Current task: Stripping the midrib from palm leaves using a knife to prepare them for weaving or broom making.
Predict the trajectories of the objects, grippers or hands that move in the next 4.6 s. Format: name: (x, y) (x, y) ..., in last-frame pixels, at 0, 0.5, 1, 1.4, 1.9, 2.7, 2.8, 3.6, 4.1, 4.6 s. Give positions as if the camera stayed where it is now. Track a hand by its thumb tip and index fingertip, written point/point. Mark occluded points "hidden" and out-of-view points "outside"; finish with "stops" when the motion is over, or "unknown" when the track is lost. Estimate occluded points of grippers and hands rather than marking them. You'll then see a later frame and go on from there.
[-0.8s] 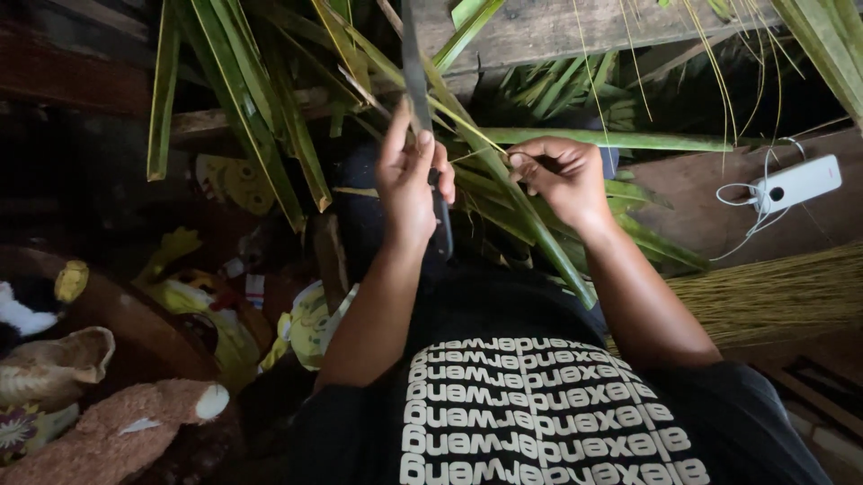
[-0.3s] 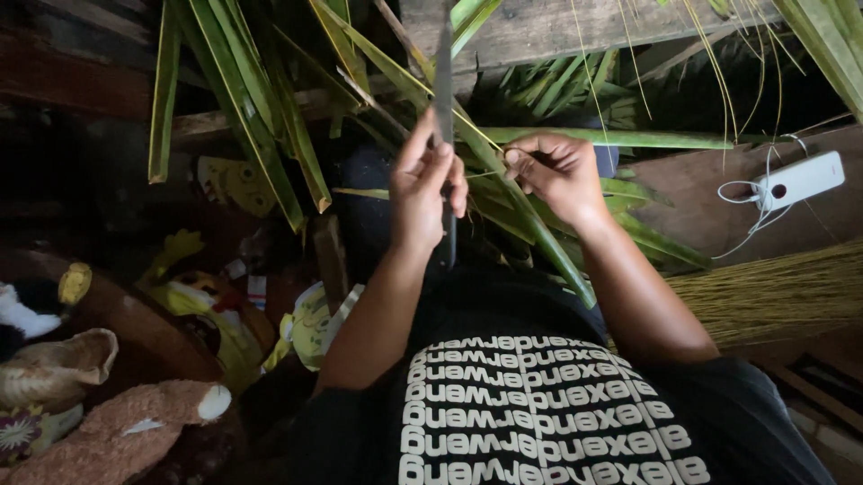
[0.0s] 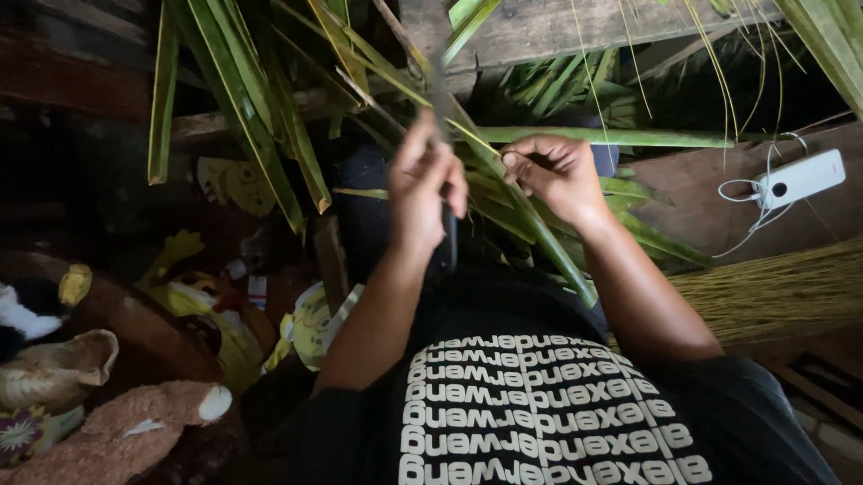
knife with black handle: (442, 128) (429, 128) (500, 159) (420, 124) (441, 131) (444, 136) (442, 136) (478, 155) (504, 180) (498, 164)
partly stripped palm leaf midrib: (398, 81) (371, 84) (414, 72) (385, 78) (387, 82) (357, 87) (356, 88) (408, 78) (374, 108) (372, 99)
left hand: (446, 153)/(432, 113) (438, 146)/(415, 103) (491, 179)/(485, 131) (430, 144)/(412, 107) (443, 149)/(427, 106) (447, 149)/(430, 106) (442, 148)/(424, 109) (477, 175)/(473, 131) (496, 197)/(485, 149) (494, 177)/(488, 144)
right hand: (510, 161)/(507, 160) (509, 166)/(505, 160) (515, 158)/(511, 156) (514, 168)/(511, 166) (500, 199)/(495, 175) (506, 195)/(492, 148) (506, 196)/(490, 149) (512, 165)/(511, 186) (527, 164)/(521, 163) (514, 157)/(516, 173)

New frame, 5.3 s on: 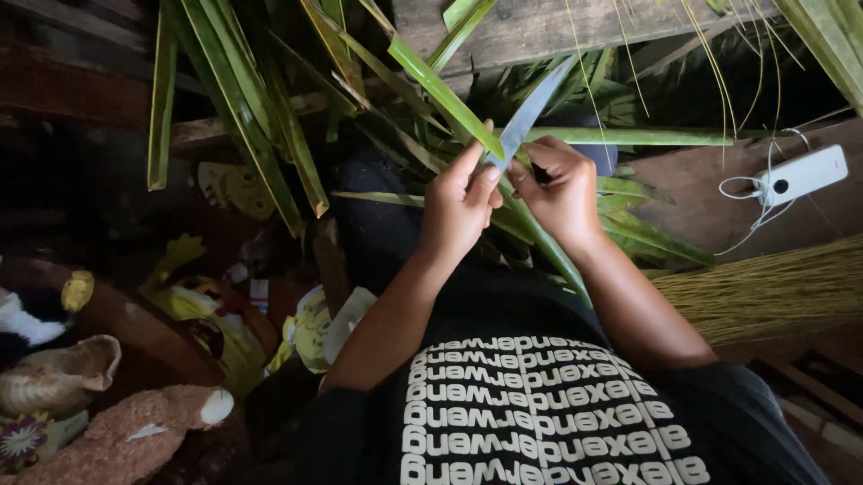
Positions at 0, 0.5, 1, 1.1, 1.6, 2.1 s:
knife with black handle: (496, 162) (497, 156) (467, 123) (442, 123) (465, 118) (419, 103)
partly stripped palm leaf midrib: (418, 67) (425, 75) (418, 83) (406, 88) (423, 94) (407, 97)
left hand: (492, 171)/(487, 128) (496, 165)/(506, 145) (460, 140)/(469, 122) (447, 133)/(458, 121) (463, 142)/(477, 128) (422, 123)/(422, 95)
right hand: (508, 160)/(524, 179) (510, 164)/(514, 164) (506, 173)/(507, 176) (503, 180)/(506, 181) (496, 177)/(493, 154) (513, 176)/(502, 162)

